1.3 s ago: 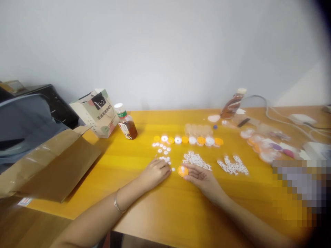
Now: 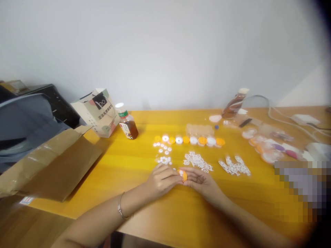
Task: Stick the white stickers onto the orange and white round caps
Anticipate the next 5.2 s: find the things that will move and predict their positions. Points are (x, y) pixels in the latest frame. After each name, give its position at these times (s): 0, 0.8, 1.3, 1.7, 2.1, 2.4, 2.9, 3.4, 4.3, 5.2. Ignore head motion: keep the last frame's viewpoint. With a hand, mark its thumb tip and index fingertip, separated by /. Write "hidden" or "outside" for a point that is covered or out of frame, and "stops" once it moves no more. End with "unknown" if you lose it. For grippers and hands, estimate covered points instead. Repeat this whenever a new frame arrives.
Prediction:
orange round cap: (183, 176) (182, 175) (183, 175) (184, 174) (187, 171) (187, 169) (188, 168) (188, 169) (188, 169) (187, 173)
small white round piece: (180, 174) (180, 177) (181, 176) (183, 175) (184, 173) (186, 172) (187, 171) (187, 171) hidden hidden
white round cap: (193, 141) (193, 141) (193, 141) (193, 141) (193, 141) (193, 141) (195, 141) (173, 152) (182, 167) (183, 172)
left hand: (179, 183)/(183, 179) (178, 174)/(177, 170) (180, 179)/(181, 176) (180, 180)/(183, 179) (178, 176)/(183, 167) (185, 149)/(189, 145) (195, 142)/(196, 143) (170, 149)/(173, 145) (182, 172)/(184, 161) (184, 180)/(186, 167)
right hand: (184, 182)/(180, 169) (184, 181)/(181, 169) (183, 181)/(184, 173) (184, 179)/(186, 173) (187, 175)/(187, 167) (188, 174)/(187, 165) (189, 174)/(189, 164) (189, 174)/(188, 164) (188, 175)/(184, 161) (187, 178)/(182, 167)

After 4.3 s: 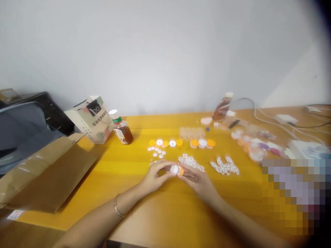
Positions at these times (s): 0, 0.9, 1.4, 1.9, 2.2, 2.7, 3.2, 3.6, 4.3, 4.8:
orange round cap: (180, 171) (179, 175) (178, 177) (177, 175) (178, 170) (179, 171) (179, 173) (179, 174) (178, 170) (183, 167)
white round cap: (174, 169) (176, 175) (175, 177) (173, 171) (167, 185) (168, 188) (168, 188) (168, 188) (168, 188) (170, 171)
left hand: (174, 174)/(176, 164) (176, 182)/(179, 170) (177, 184)/(177, 172) (173, 174)/(175, 168) (167, 191)/(172, 184) (175, 174)/(176, 171) (177, 175)/(178, 174) (177, 175)/(178, 176) (174, 173)/(170, 164) (170, 176)/(174, 168)
right hand: (180, 177)/(177, 164) (180, 180)/(175, 170) (179, 181)/(174, 170) (179, 179)/(173, 169) (181, 175)/(179, 166) (180, 176)/(180, 166) (180, 172)/(184, 173) (181, 172)/(184, 174) (181, 174)/(182, 168) (184, 171)/(185, 164)

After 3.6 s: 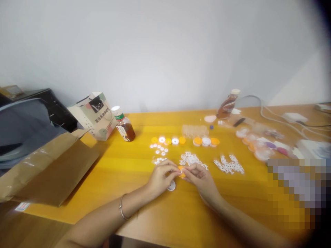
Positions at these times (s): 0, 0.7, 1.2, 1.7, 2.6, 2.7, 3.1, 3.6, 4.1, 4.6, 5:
orange round cap: (182, 172) (181, 167) (186, 164) (183, 171) hidden hidden hidden hidden hidden hidden hidden
white round cap: (171, 185) (171, 185) (173, 168) (178, 169) (178, 176) (178, 176) (176, 175) (176, 179) (180, 188) stops
left hand: (179, 173)/(181, 173) (177, 171)/(172, 162) (173, 174)/(177, 166) (178, 175)/(180, 164) (180, 182)/(182, 172) (180, 183)/(181, 172) (180, 183)/(181, 172) (178, 185)/(179, 178) (183, 195)/(184, 185) (187, 199)/(185, 182) (184, 190)/(182, 179)
right hand: (184, 169)/(188, 171) (184, 172)/(185, 166) (187, 169)/(188, 162) (183, 176)/(182, 168) (183, 179)/(181, 164) (183, 180)/(180, 164) (183, 178)/(182, 166) (186, 174)/(187, 169) (190, 167)/(189, 164) (220, 150)/(222, 151) (219, 157)/(221, 158)

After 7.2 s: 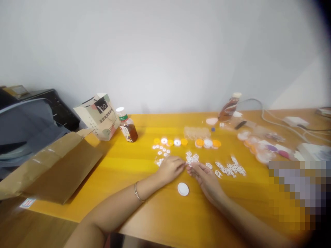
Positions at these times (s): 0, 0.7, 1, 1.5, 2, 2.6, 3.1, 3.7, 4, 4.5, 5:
white cut-out piece: (188, 165) (186, 165) (184, 166) (182, 169) (182, 169) (182, 169) (182, 170) (182, 170) (184, 171) stops
white cut-out piece: (185, 164) (177, 163) (177, 161) (180, 166) (181, 166) (181, 168) (181, 168) (181, 169) (183, 170) stops
left hand: (185, 166)/(185, 166) (178, 164)/(179, 159) (177, 164)/(177, 158) (179, 168)/(184, 163) (180, 168)/(184, 163) (180, 167)/(181, 165) (181, 167)/(180, 167) (180, 168)/(181, 168) (181, 168)/(183, 168) (182, 161)/(188, 159) (187, 159)/(187, 161)
right hand: (192, 164)/(191, 165) (189, 167)/(187, 168) (187, 169)/(185, 170) (185, 171)/(181, 170) (185, 171)/(181, 168) (185, 171)/(181, 168) (185, 170)/(182, 169) (184, 171)/(182, 172) (187, 170)/(183, 169) (187, 172)/(186, 167) (187, 172)/(185, 167)

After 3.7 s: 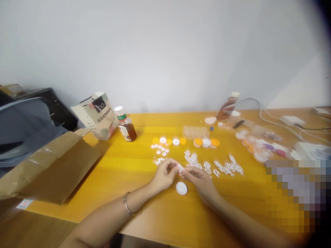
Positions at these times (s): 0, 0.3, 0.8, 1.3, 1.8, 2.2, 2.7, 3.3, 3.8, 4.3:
white cut-out piece: hidden hidden hidden (187, 157) (178, 158) (177, 160) (175, 156) (179, 164) stops
left hand: (179, 167)/(179, 167) (180, 167)/(181, 167) (181, 160)/(186, 158) (186, 159)/(186, 160) (174, 160)/(175, 159) (174, 162)/(173, 160) (176, 156)/(175, 152) (179, 165)/(181, 160) (179, 166)/(183, 162) (179, 167)/(184, 163)
right hand: (183, 171)/(181, 171) (185, 169)/(181, 168) (186, 171)/(184, 166) (186, 171)/(184, 166) (185, 172)/(185, 166) (185, 171)/(185, 166) (186, 171)/(186, 164) (184, 172)/(183, 164) stops

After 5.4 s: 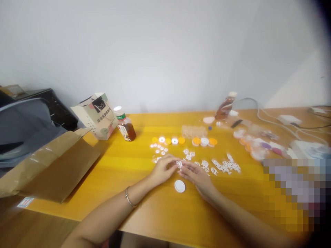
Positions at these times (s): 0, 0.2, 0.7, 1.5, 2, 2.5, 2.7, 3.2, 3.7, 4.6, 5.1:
white round cap: (180, 186) (180, 186) (180, 186) (180, 186) (180, 176) (180, 169) stops
white cut-out piece: (179, 165) (180, 165) (180, 165) (179, 164) (175, 159) (180, 164) stops
white cut-out piece: (179, 165) (180, 165) (180, 165) (179, 164) (175, 159) (180, 164) stops
white cut-out piece: (179, 164) (180, 165) (180, 164) (179, 163) (175, 158) (180, 164) (181, 166) (181, 165) stops
clear plastic cap: hidden hidden hidden hidden hidden hidden hidden hidden hidden (180, 131) (178, 155)
left hand: (178, 165)/(182, 160) (179, 165)/(183, 160) (179, 164)/(180, 160) (180, 162)/(179, 160) (175, 159)/(174, 156) (179, 166)/(183, 162) (179, 167)/(184, 166) (179, 168)/(182, 167) (180, 144)/(181, 141) (183, 133)/(183, 128) (177, 158)/(177, 151)
right hand: (182, 167)/(181, 163) (182, 167)/(182, 163) (182, 167)/(181, 163) (183, 164)/(182, 163) (178, 180)/(179, 175) (178, 171)/(178, 167) (179, 171)/(178, 167) (179, 173)/(178, 166) (180, 170)/(181, 165) (180, 170)/(181, 165) (180, 171)/(178, 164)

